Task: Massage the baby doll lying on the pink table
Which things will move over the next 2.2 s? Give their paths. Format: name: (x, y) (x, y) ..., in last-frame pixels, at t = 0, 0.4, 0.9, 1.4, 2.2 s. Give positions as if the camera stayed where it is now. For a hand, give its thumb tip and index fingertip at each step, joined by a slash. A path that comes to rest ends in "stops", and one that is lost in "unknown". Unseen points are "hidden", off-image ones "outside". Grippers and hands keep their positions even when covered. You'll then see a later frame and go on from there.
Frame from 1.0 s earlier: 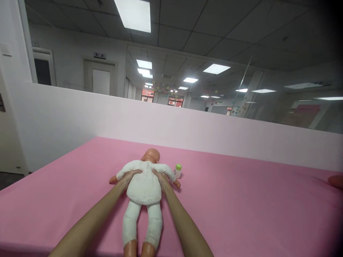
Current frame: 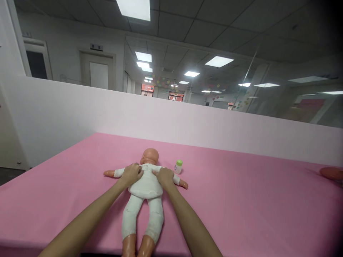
left hand: (142, 170)/(140, 174) (143, 169)/(142, 162) (143, 169)/(144, 167) (143, 171)/(144, 175) (174, 158)/(176, 159)
right hand: (153, 169)/(156, 171) (146, 166)/(155, 158) (147, 168)/(149, 164) (154, 169)/(150, 171) (180, 170)/(176, 161)

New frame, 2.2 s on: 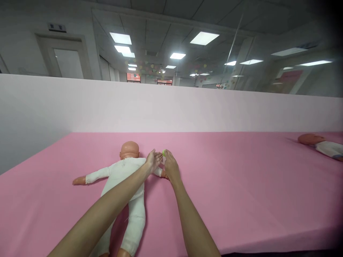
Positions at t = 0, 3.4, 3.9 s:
left hand: (159, 148)/(161, 150) (126, 163)/(122, 162) (126, 171)/(127, 172)
right hand: (167, 160)/(163, 151) (137, 160)/(136, 164) (132, 167)/(132, 169)

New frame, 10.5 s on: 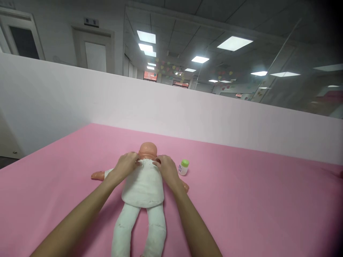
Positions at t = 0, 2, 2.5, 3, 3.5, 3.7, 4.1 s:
left hand: (138, 163)/(136, 167) (142, 178)/(142, 182) (143, 191)/(143, 190) (138, 195)/(140, 196) (145, 187)/(144, 188) (140, 162)/(140, 166) (142, 166)/(141, 169)
right hand: (155, 163)/(156, 169) (151, 179)/(146, 184) (151, 188)/(146, 190) (151, 196)/(153, 196) (150, 185)/(154, 187) (154, 162)/(153, 167) (151, 167)/(152, 169)

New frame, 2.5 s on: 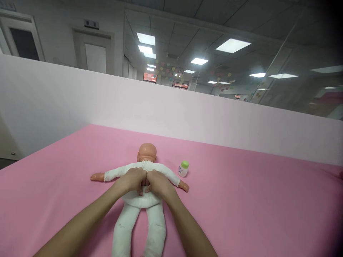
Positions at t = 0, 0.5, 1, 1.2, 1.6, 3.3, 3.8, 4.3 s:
left hand: (142, 192)/(142, 192) (137, 197)/(139, 197) (144, 189)/(143, 190) (140, 163)/(139, 167) (142, 168)/(141, 170) (138, 177)/(139, 179) (139, 184)/(140, 185) (138, 200)/(140, 194)
right hand: (150, 189)/(146, 192) (150, 198)/(153, 198) (149, 187)/(154, 188) (154, 163)/(153, 168) (151, 168)/(151, 170) (153, 177)/(152, 181) (147, 183)/(144, 186) (149, 201)/(148, 196)

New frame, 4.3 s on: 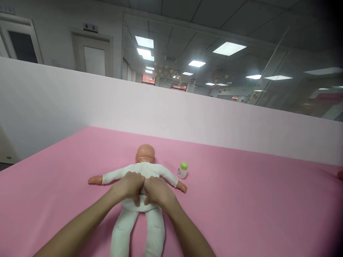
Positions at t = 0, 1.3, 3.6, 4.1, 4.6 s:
left hand: (136, 204)/(139, 198) (140, 167)/(137, 171) (141, 199)/(140, 199) (143, 191)/(139, 192) (138, 167)/(136, 172)
right hand: (148, 204)/(147, 199) (151, 169)/(151, 172) (148, 200)/(150, 198) (149, 189)/(155, 190) (150, 167)/(149, 170)

